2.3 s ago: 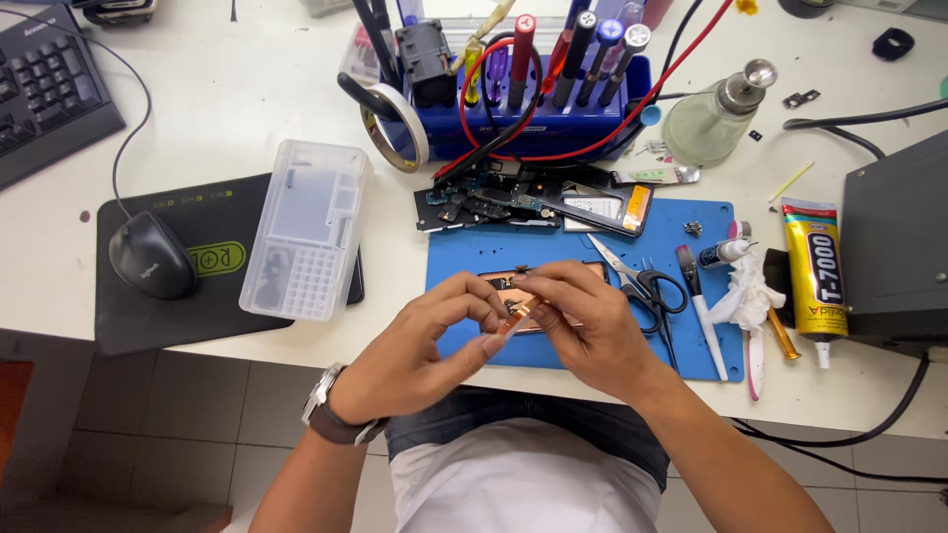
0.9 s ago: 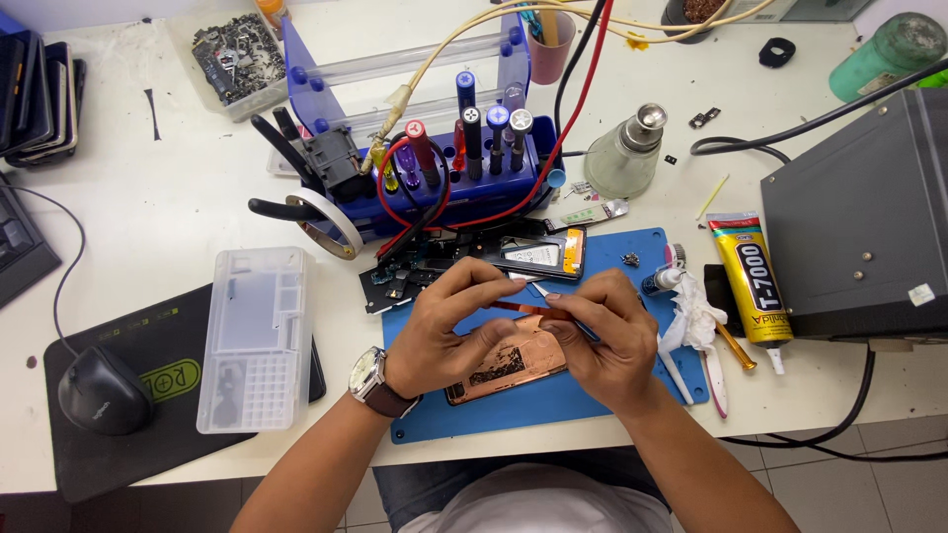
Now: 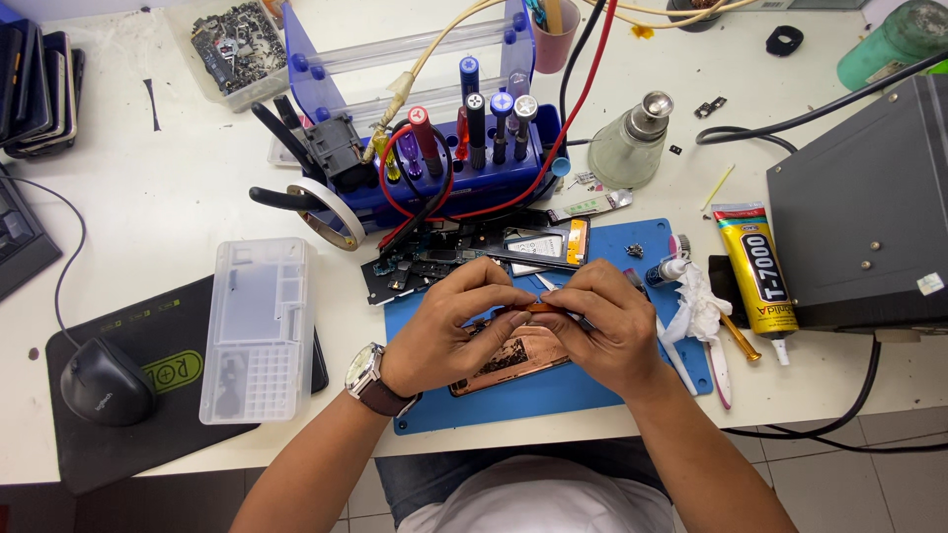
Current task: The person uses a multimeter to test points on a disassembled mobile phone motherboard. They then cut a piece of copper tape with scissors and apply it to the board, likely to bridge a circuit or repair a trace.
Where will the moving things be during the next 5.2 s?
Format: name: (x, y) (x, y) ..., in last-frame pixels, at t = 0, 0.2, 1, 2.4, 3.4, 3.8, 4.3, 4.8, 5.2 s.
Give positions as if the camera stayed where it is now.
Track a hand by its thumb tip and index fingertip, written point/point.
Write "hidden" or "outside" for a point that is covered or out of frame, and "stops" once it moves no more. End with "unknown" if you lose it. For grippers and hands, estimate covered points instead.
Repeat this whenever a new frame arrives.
thin roll of amber tape: (529, 314) (529, 315) (528, 317) (527, 332) (527, 336) (520, 330) (504, 340) (490, 350) (493, 355)
black-handled scissors: (566, 299) (566, 299) (566, 299) (566, 299) (566, 299) (572, 306) (579, 314) (586, 322) (583, 321)
left hand: (521, 310)/(536, 303) (521, 308)/(537, 303) (525, 310)/(538, 307) (513, 305)/(529, 311) (508, 304)/(520, 308) (498, 286)/(510, 296) (497, 283)/(516, 289) (491, 307)/(503, 311) (508, 316)/(519, 320)
right hand: (533, 310)/(539, 300) (534, 310)/(540, 300) (533, 307)/(539, 300) (526, 310)/(532, 300) (527, 301)/(527, 294) (528, 291)/(525, 284) (527, 295)/(528, 295) (587, 314)/(595, 292) (600, 343)/(598, 313)

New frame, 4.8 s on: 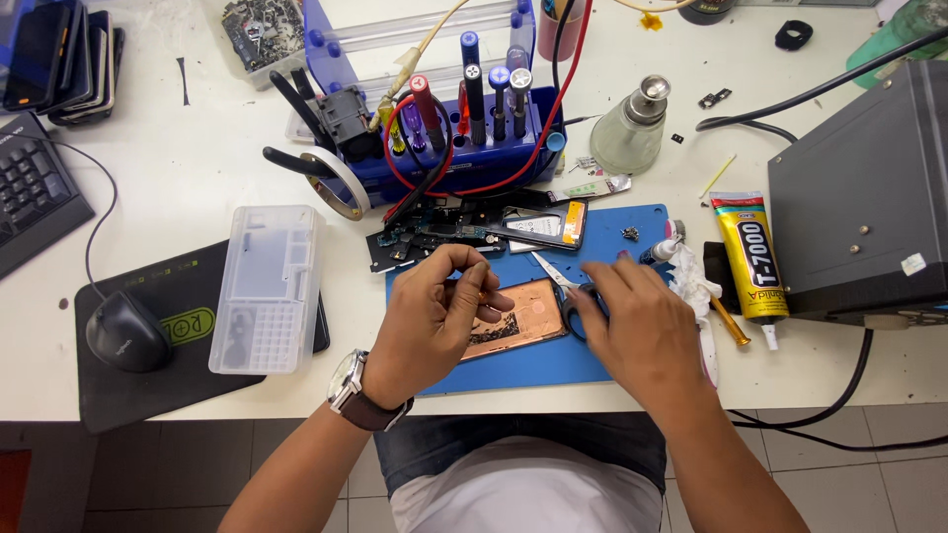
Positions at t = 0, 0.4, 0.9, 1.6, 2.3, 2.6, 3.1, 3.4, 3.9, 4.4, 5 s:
thin roll of amber tape: (477, 311) (478, 313) (470, 322) (477, 306) (475, 314) (466, 314) (465, 317) (463, 318) (459, 319) (454, 320) (432, 324)
black-handled scissors: (573, 293) (573, 296) (569, 303) (501, 337) (498, 347) (523, 334) (521, 330) (524, 333) (531, 330) (557, 296) (456, 293)
left hand: (480, 269)/(492, 276) (496, 279)/(508, 286) (483, 273)/(497, 280) (459, 278)/(470, 279) (452, 259)/(468, 262) (451, 259)/(465, 264) (461, 274)/(467, 281) (468, 280)/(474, 288) (483, 283)/(486, 290) (441, 268)/(455, 275) (350, 275)/(366, 281)
right hand: (577, 289)/(585, 268) (591, 321)/(590, 292) (593, 326)/(578, 291) (471, 363)/(486, 322) (476, 375)/(485, 318) (510, 364)/(499, 328) (528, 353)/(506, 317) (530, 352)/(508, 318) (547, 343)/(516, 314) (576, 321)/(553, 283) (454, 317)/(452, 268)

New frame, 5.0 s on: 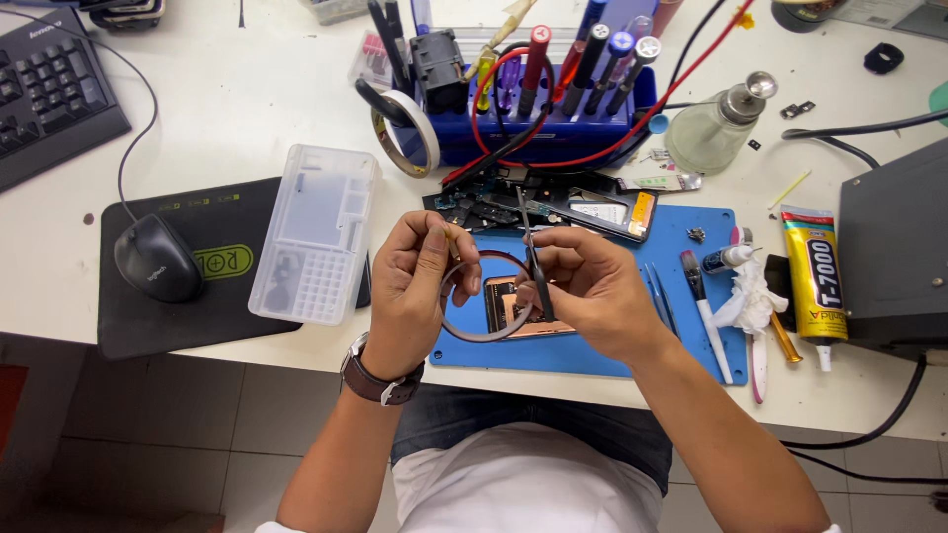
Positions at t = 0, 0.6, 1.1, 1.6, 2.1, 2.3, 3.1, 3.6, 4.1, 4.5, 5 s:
thin roll of amber tape: (486, 296) (445, 277) stops
black-handled scissors: (533, 266) (473, 245) (642, 282) (674, 297) (654, 305) stops
small cut piece of amber tape: (452, 244) (441, 268) (537, 278) (580, 279) (556, 269) (547, 270) (527, 268) (524, 274) (515, 283) stops
left hand: (433, 230)/(448, 240) (425, 250)/(436, 263) (533, 258)/(535, 268) (570, 257)/(574, 269) (546, 252)/(550, 260) (534, 254)/(538, 261) (511, 256)/(519, 261) (507, 272)/(510, 262) (496, 287)/(500, 271) (488, 297)/(504, 279) (494, 303)/(508, 286)
right hand: (523, 292)/(527, 241) (490, 264)/(471, 228) (650, 304)/(649, 281) (683, 318)/(679, 299) (559, 288)/(554, 281) (558, 282)/(553, 280) (541, 273)/(535, 278) (549, 278)/(546, 282) (541, 289)/(541, 298) stops

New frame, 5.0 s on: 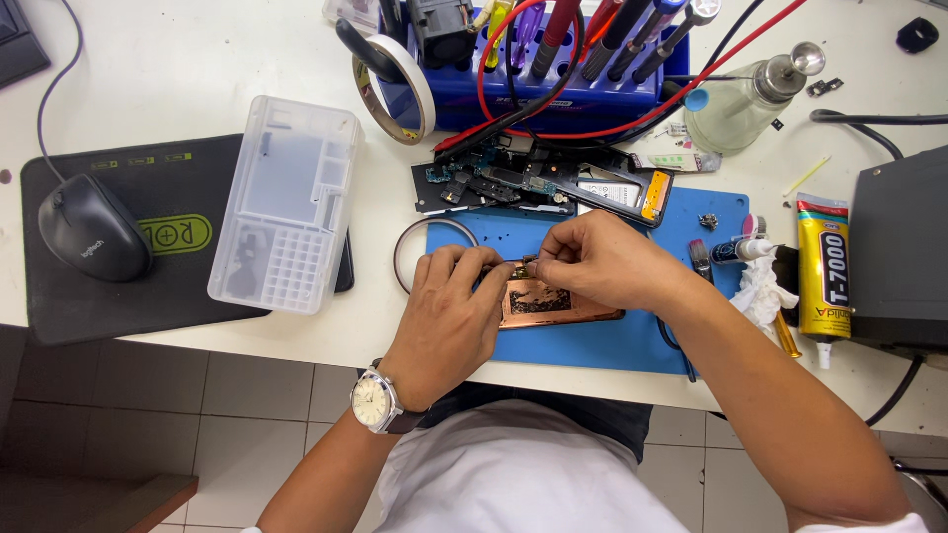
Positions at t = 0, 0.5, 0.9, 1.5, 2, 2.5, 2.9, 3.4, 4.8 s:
left hand: (494, 290)/(510, 272) (496, 291)/(508, 273) (496, 292)/(507, 274) (496, 292)/(507, 272) (495, 296)/(511, 274) (497, 298)/(516, 279) (499, 298)/(517, 275) (501, 297)/(516, 276) (522, 306)/(518, 277)
right hand: (545, 270)/(545, 279) (545, 268)/(543, 281) (540, 268)/(541, 280) (540, 269)/(545, 281) (540, 268)/(543, 281) (541, 269)/(541, 280) (543, 263)/(542, 278) (541, 263)/(540, 275) (538, 303)/(540, 274)

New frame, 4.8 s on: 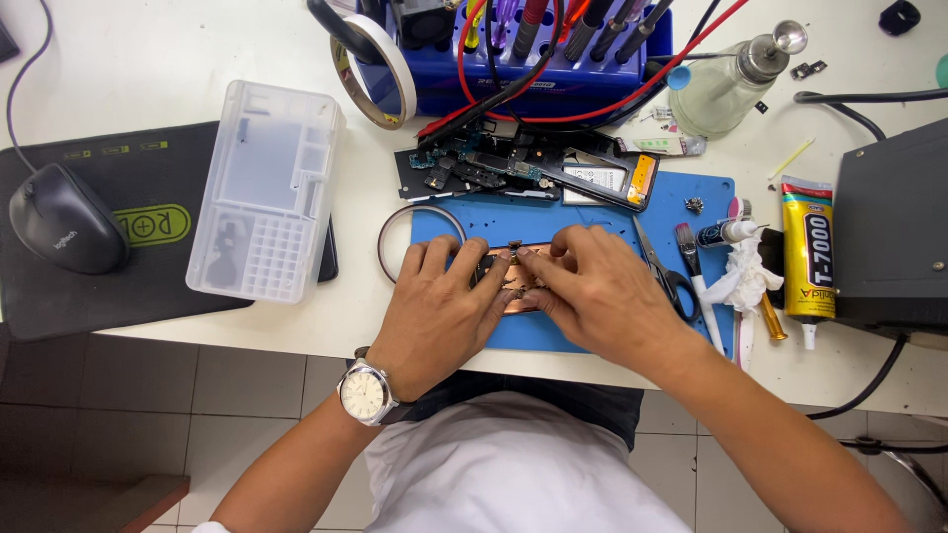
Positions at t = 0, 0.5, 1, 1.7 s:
black-handled scissors: (664, 277) (664, 277) (664, 277) (690, 279)
left hand: (510, 293)/(506, 264) (507, 288)/(507, 262) (510, 254)/(520, 239) (528, 245)/(525, 239)
right hand: (525, 289)/(527, 260) (524, 286)/(536, 249) (568, 262)/(556, 238) (666, 313)/(663, 279)

